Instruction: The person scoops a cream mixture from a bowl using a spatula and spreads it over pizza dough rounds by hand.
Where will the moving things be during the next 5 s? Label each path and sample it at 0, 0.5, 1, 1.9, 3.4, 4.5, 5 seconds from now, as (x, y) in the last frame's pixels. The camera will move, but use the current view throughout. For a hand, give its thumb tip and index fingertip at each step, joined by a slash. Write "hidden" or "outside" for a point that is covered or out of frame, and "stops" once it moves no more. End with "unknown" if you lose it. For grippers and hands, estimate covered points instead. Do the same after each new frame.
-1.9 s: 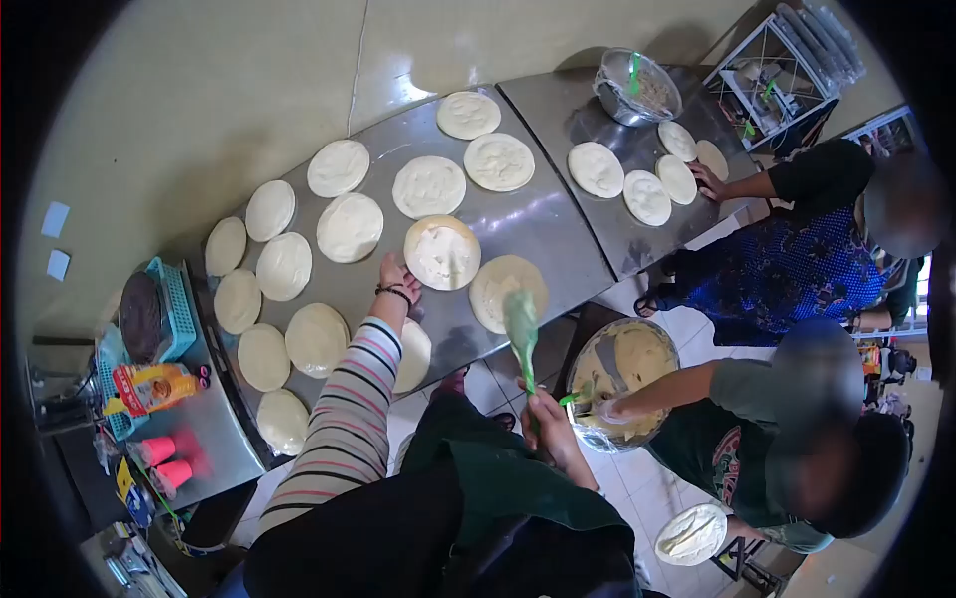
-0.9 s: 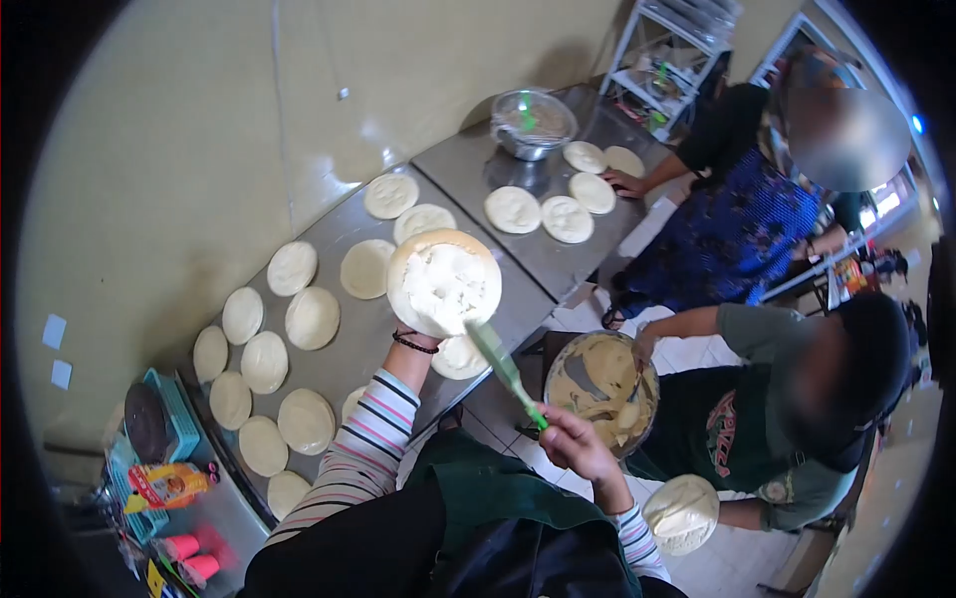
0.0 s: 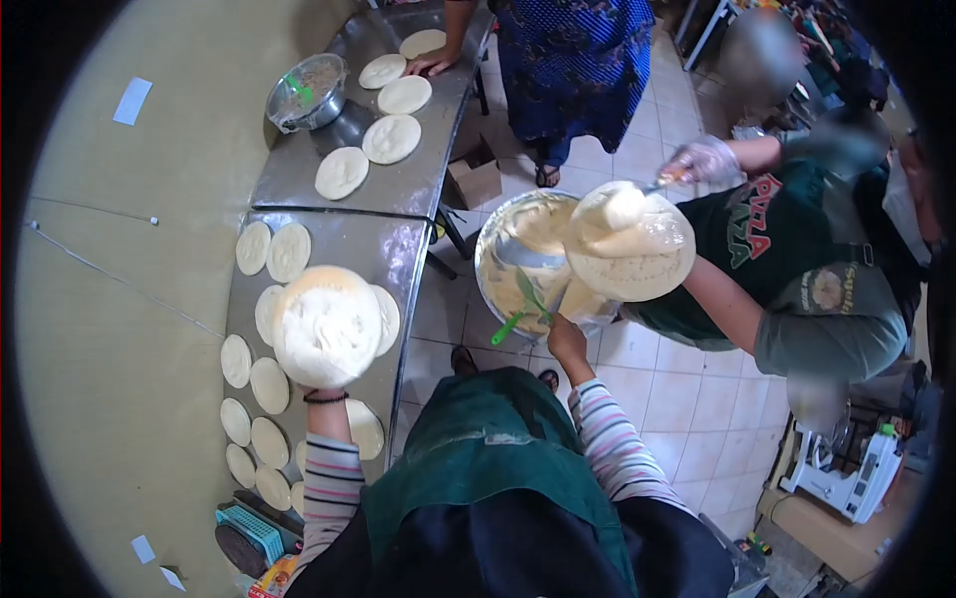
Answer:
green spatula: (541, 303) (520, 295) (552, 294) (582, 293) (621, 252) (518, 297) (663, 268)
pizza dough round: hidden hidden hidden (462, 237) (461, 240) (500, 233) (480, 231)
right hand: (551, 324)/(552, 317) (527, 299)/(525, 292) (565, 309)/(557, 300) (613, 360)/(597, 330) (645, 322)/(641, 288) (618, 356)/(593, 319) (685, 346)/(672, 305)

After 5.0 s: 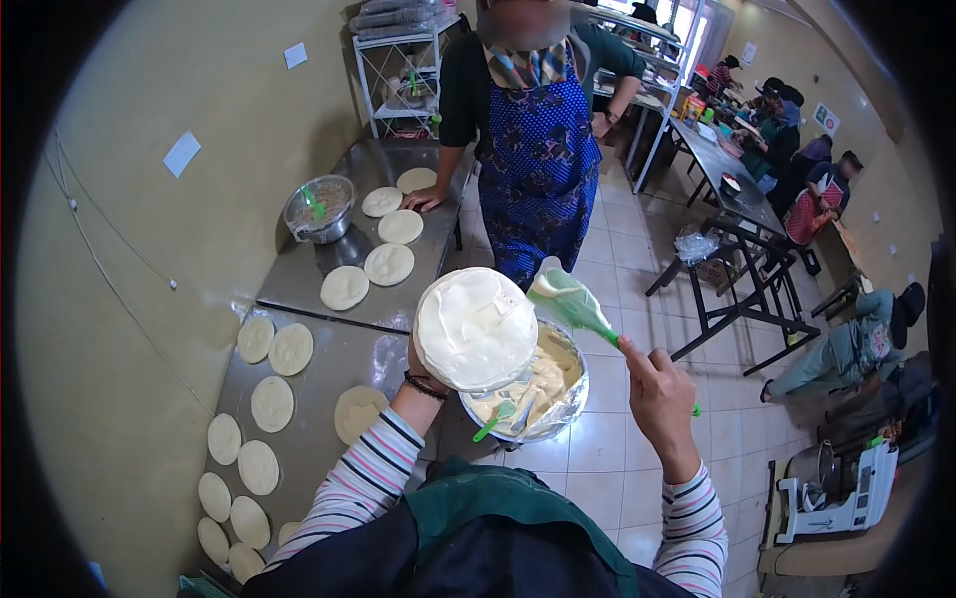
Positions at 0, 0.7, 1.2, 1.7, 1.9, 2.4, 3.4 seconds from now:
green spatula: (600, 327) (552, 387) (459, 389) (388, 363) (397, 360) (378, 345) (221, 360)
pizza dough round: (475, 329) (464, 317) (460, 335) (356, 416) (306, 443) (237, 385) (237, 385)
pizza dough round: (272, 404) (272, 404) (272, 404) (272, 404) (272, 404) (272, 404) (263, 465)
left hand: (427, 304)/(463, 288) (416, 301)/(451, 283) (418, 325)/(448, 309) (317, 419)/(331, 399) (275, 451)/(283, 429) (232, 418)/(247, 408) (273, 480)/(272, 474)
right hand: (625, 377)/(610, 349) (594, 412)/(580, 389) (514, 400)/(498, 380) (417, 385)/(409, 376) (416, 376)/(413, 368) (393, 361)/(394, 355) (235, 349)/(228, 352)

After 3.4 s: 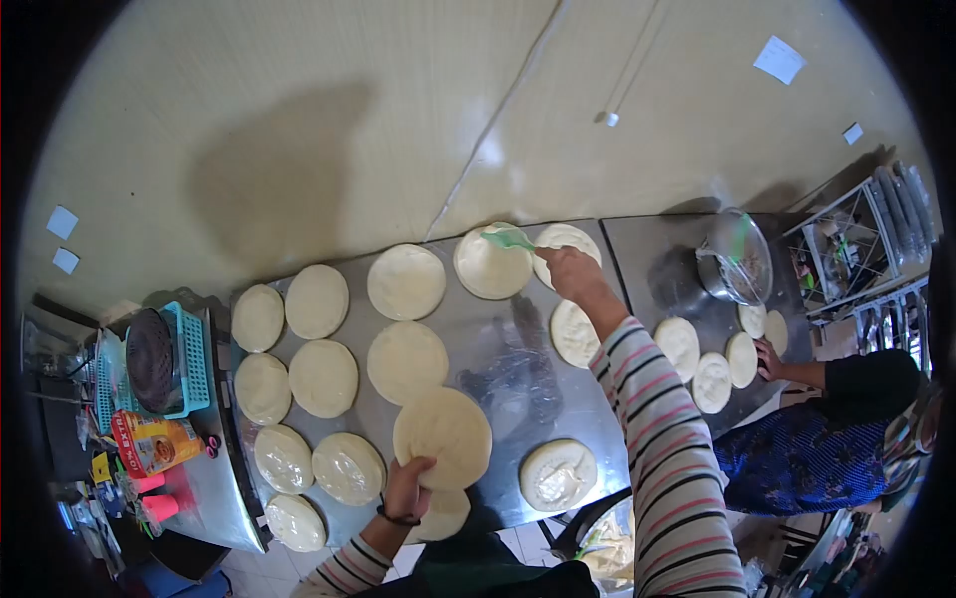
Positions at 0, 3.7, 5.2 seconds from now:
green spatula: (526, 245) (658, 578) outside
pizza dough round: (442, 438) hidden outside
right hand: (558, 266)/(544, 250) (646, 594)/(650, 586) outside

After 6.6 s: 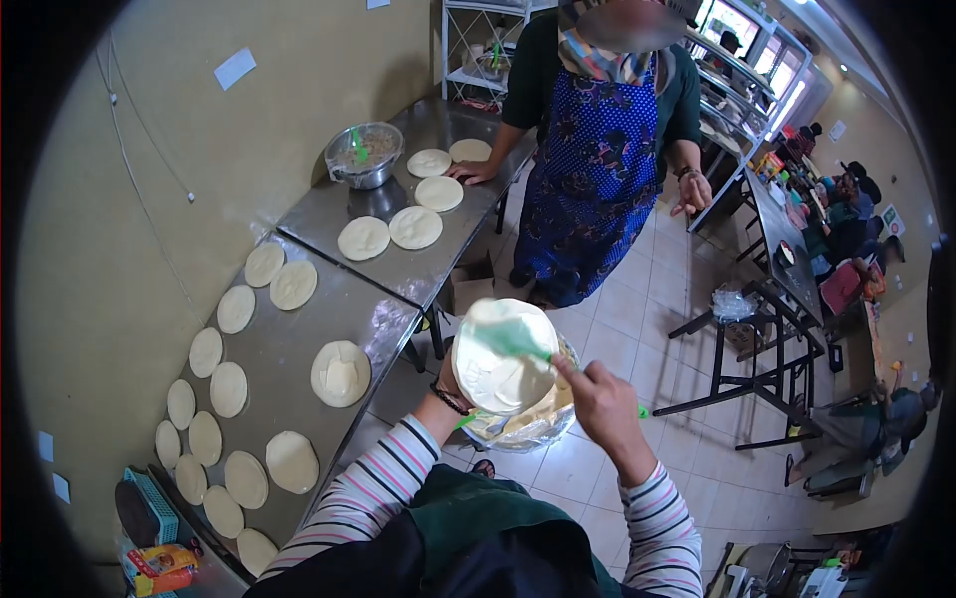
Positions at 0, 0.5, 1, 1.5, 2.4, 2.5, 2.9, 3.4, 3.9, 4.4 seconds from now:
green spatula: (538, 351) (522, 374) (575, 332) (549, 326) (599, 352) (557, 363) (523, 355) (549, 385) (474, 369) (385, 376)
pizza dough round: (505, 356) (491, 336) (465, 330) (473, 338) (457, 331) (463, 331) (472, 339) (441, 336) (343, 360) (260, 337)
left hand: (470, 321)/(500, 312) (456, 308)/(487, 294) (426, 298)/(463, 284) (440, 306)/(474, 295) (418, 303)/(456, 289) (417, 304)/(456, 290) (430, 312)/(465, 295) (404, 309)/(444, 291) (304, 361)/(318, 340) (269, 384)/(286, 382)
right hand: (585, 392)/(567, 363) (573, 397)/(555, 379) (599, 380)/(584, 353) (594, 368)/(570, 335) (632, 385)/(614, 361) (605, 397)/(584, 374) (576, 387)/(557, 358) (596, 403)/(574, 379) (504, 400)/(492, 387) (407, 390)/(399, 379)

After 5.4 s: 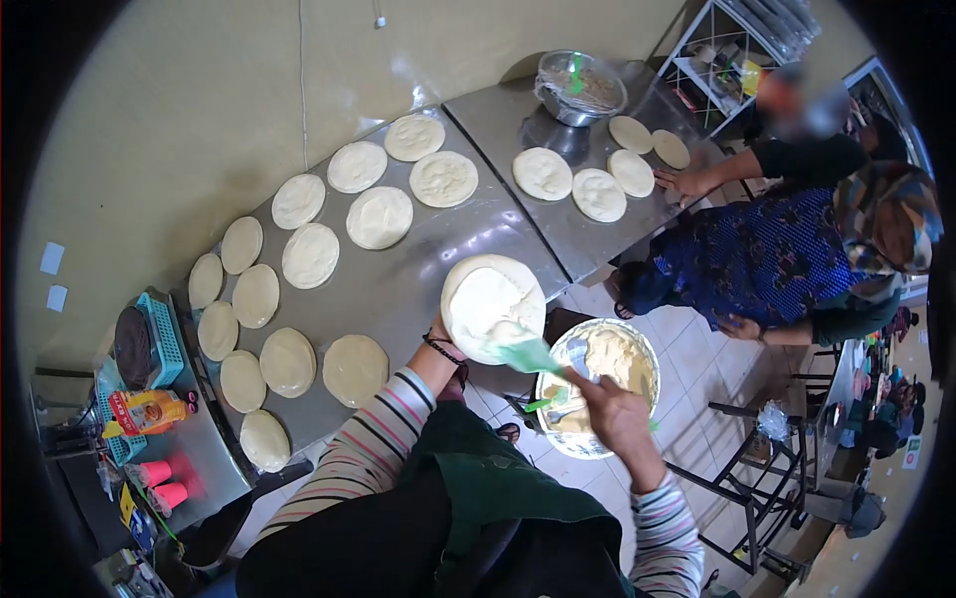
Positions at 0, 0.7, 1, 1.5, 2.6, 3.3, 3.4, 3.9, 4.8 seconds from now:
green spatula: (553, 365) (688, 408) (643, 431) (713, 424) (662, 392) (607, 422) (607, 441) (690, 381) (611, 430)
pizza dough round: (493, 308) (567, 383) (598, 404) (588, 378) (612, 362) (605, 368) (601, 371) (594, 391) (617, 370)
left hand: (469, 283)/(500, 277) (548, 355)/(580, 339) (573, 368)/(601, 351) (570, 353)/(603, 337) (589, 338)/(622, 322) (586, 339)/(620, 324) (597, 354)/(623, 329) (579, 347)/(625, 346) (593, 344)/(634, 330)
right hand: (595, 394)/(575, 366) (697, 444)/(698, 422) (665, 445)/(667, 434) (710, 461)/(694, 456) (661, 446)/(664, 419) (636, 457)/(633, 433) (647, 466)/(645, 444) (702, 420)/(700, 403) (649, 461)/(647, 434)

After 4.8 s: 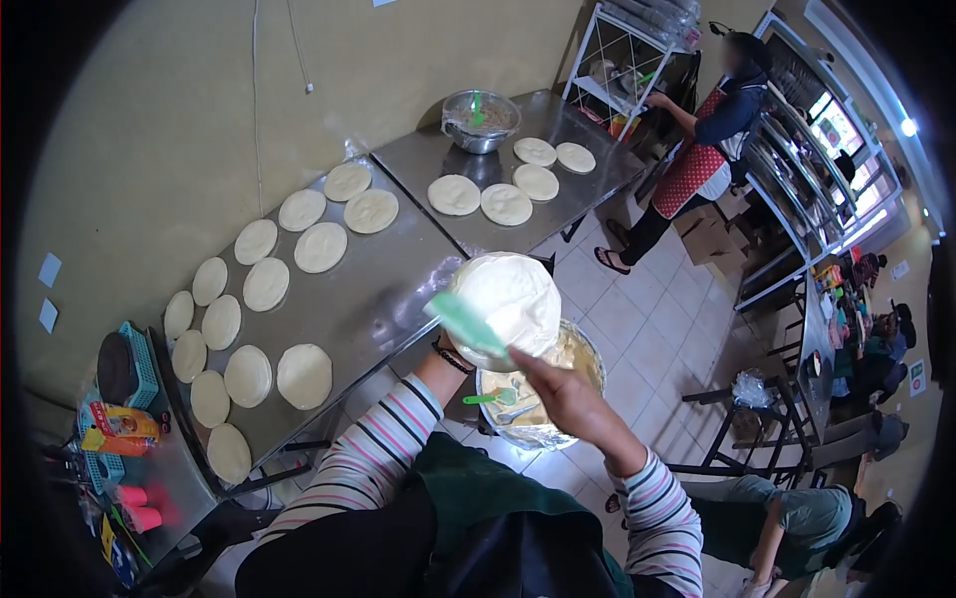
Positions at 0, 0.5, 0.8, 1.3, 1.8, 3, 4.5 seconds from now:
green spatula: (490, 341) (502, 340) (568, 338) (612, 302) (535, 316) (504, 310) (509, 380)
pizza dough round: (505, 309) (497, 303) (476, 289) (492, 304) (498, 314) (313, 308) (313, 308)
pizza dough round: (370, 211) (370, 211) (370, 211) (370, 211) (370, 211) (370, 211) (469, 366)
left hand: (466, 278)/(507, 267) (463, 271)/(499, 263) (440, 265)/(478, 254) (461, 276)/(498, 266) (460, 282)/(497, 270) (381, 262)/(395, 270) (462, 373)/(464, 361)
right hand: (542, 372)/(528, 340) (562, 374)/(537, 345) (613, 393)/(591, 357) (627, 359)/(619, 325) (593, 352)/(573, 317) (506, 330)/(499, 325) (516, 390)/(510, 386)

